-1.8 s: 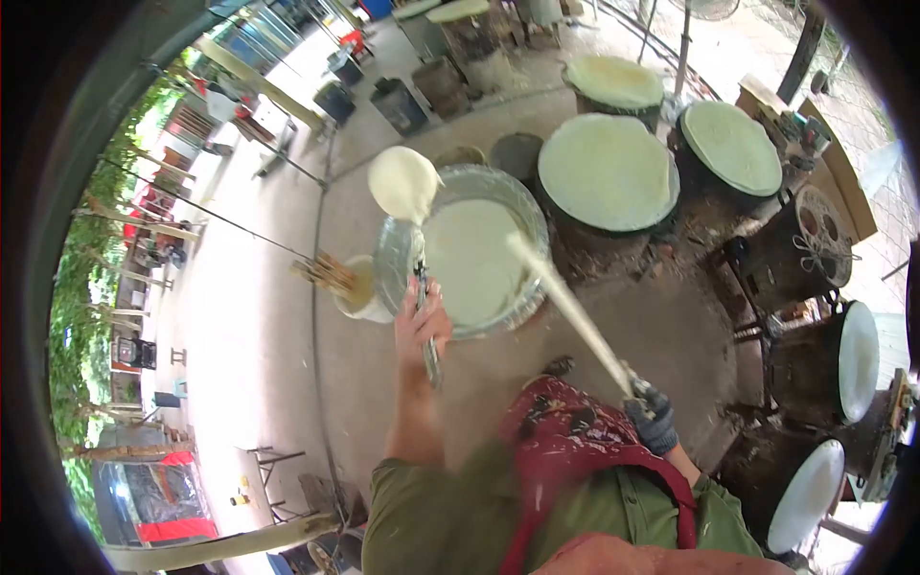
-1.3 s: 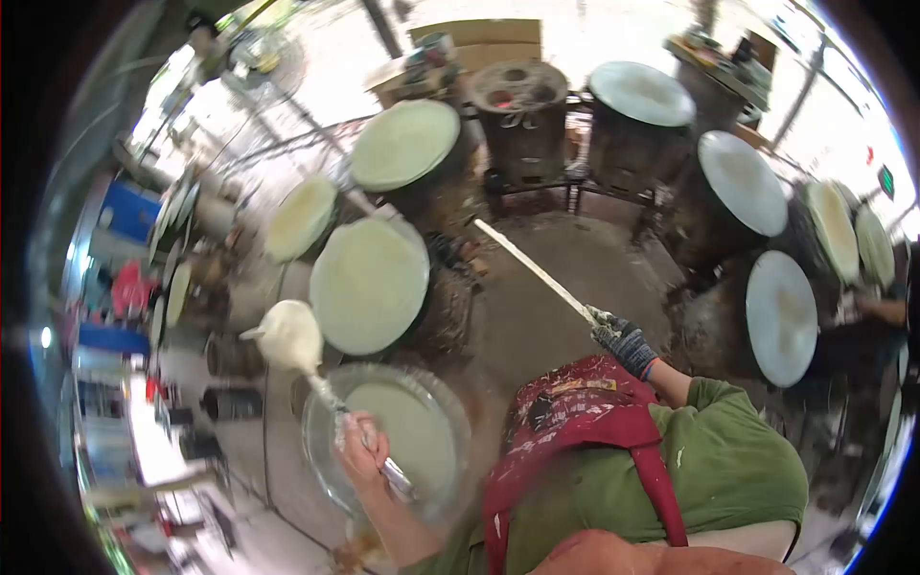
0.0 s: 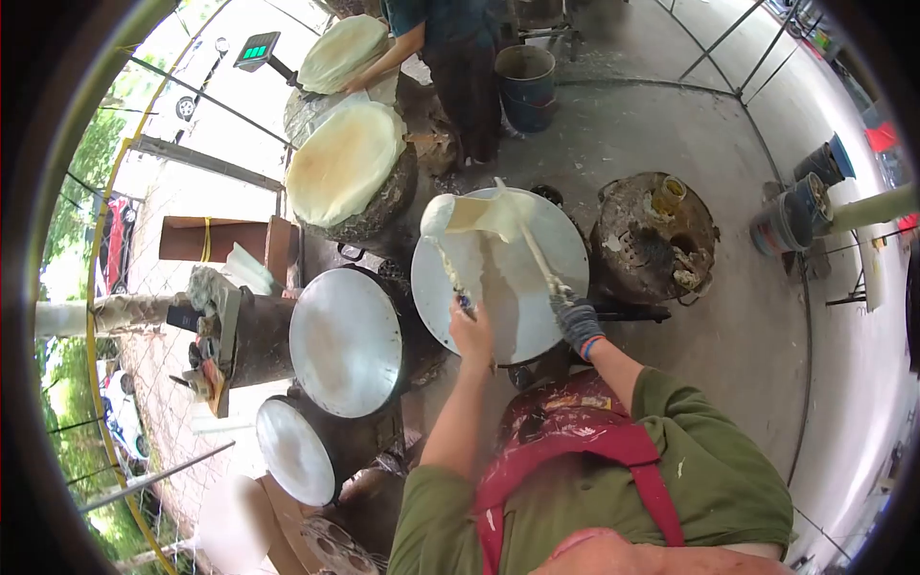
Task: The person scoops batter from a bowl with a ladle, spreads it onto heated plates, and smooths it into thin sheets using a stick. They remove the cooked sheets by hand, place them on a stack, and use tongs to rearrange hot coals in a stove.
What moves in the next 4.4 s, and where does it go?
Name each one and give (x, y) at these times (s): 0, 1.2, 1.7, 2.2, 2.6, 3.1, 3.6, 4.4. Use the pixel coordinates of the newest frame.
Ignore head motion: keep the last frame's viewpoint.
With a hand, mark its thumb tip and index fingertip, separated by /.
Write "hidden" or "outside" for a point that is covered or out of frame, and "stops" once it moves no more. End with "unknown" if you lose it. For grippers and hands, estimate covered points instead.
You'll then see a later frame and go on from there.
metal ladle: (448, 267) (371, 349) (407, 353) (424, 381) (416, 338) (498, 371) (394, 416) (486, 356)
batter-coated wooden spreading stick: (533, 247) (521, 205) (489, 244) (497, 271) (512, 270) (536, 292) (457, 314) (554, 316)
left hand: (479, 300)/(460, 296) (426, 367)/(426, 361) (447, 387)/(453, 389) (461, 409)/(465, 413) (445, 366)/(443, 374) (513, 408)/(507, 414) (435, 458)/(439, 454) (524, 408)/(528, 405)
right hand: (562, 299)/(564, 286) (566, 243)/(561, 240) (552, 243)/(543, 240) (558, 244)/(543, 239) (565, 240)/(552, 232) (600, 271)/(591, 269) (494, 361)/(499, 360) (592, 333)/(592, 328)

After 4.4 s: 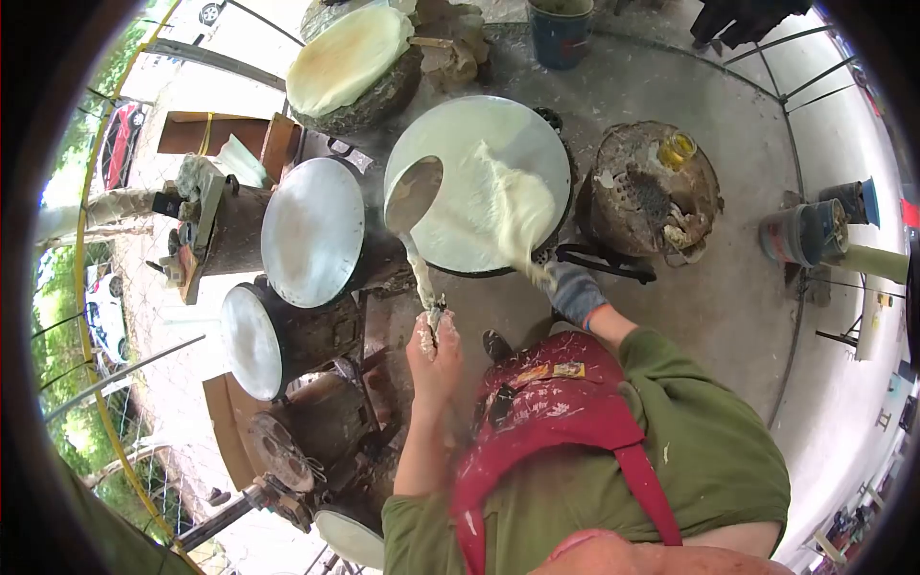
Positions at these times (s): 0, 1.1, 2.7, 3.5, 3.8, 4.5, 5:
metal ladle: (414, 256) (482, 219) (292, 209) (220, 249) (238, 266) (233, 315) (237, 332)
batter-coated wooden spreading stick: (515, 241) (568, 164) (515, 221) (309, 216) (287, 221) (294, 225) (301, 209)
left hand: (443, 320)/(449, 319) (503, 261)/(508, 268) (287, 233)/(303, 232) (236, 269)/(232, 266) (244, 289)/(248, 290) (248, 337)/(252, 338) (253, 346)/(256, 348)
right hand: (552, 268)/(554, 264) (584, 228)/(582, 223) (543, 249)/(540, 236) (330, 246)/(337, 234) (310, 252)/(314, 241) (328, 231)/(332, 224) (331, 208)/(328, 204)

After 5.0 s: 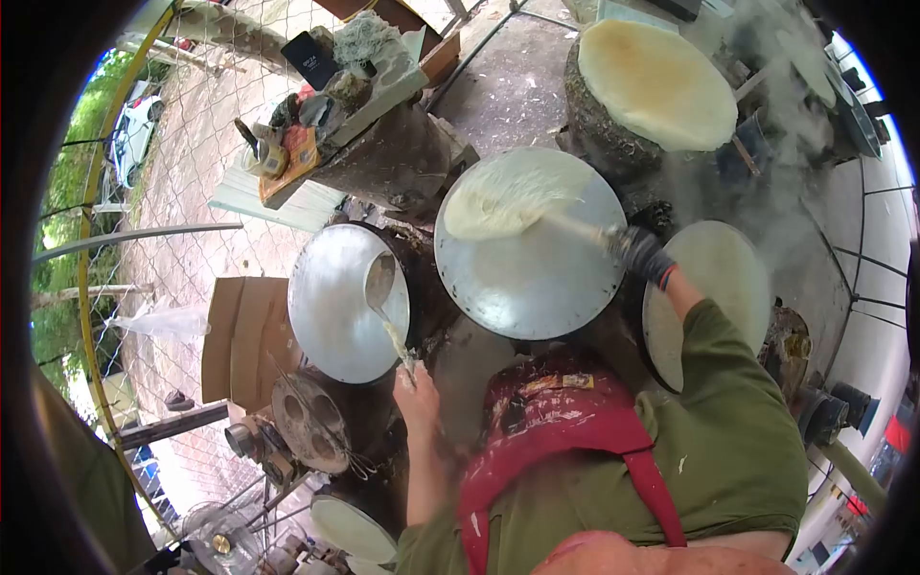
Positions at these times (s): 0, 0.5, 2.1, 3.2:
metal ladle: (391, 329) (398, 323) (372, 388) (451, 381)
batter-coated wooden spreading stick: (553, 218) (518, 224) (523, 309) (579, 204)
left hand: (418, 365)/(422, 370) (422, 356)/(422, 362) (394, 425)/(396, 426) (474, 422)/(481, 423)
right hand: (601, 253)/(596, 243) (589, 240)/(584, 229) (516, 359)/(527, 348) (621, 256)/(627, 242)

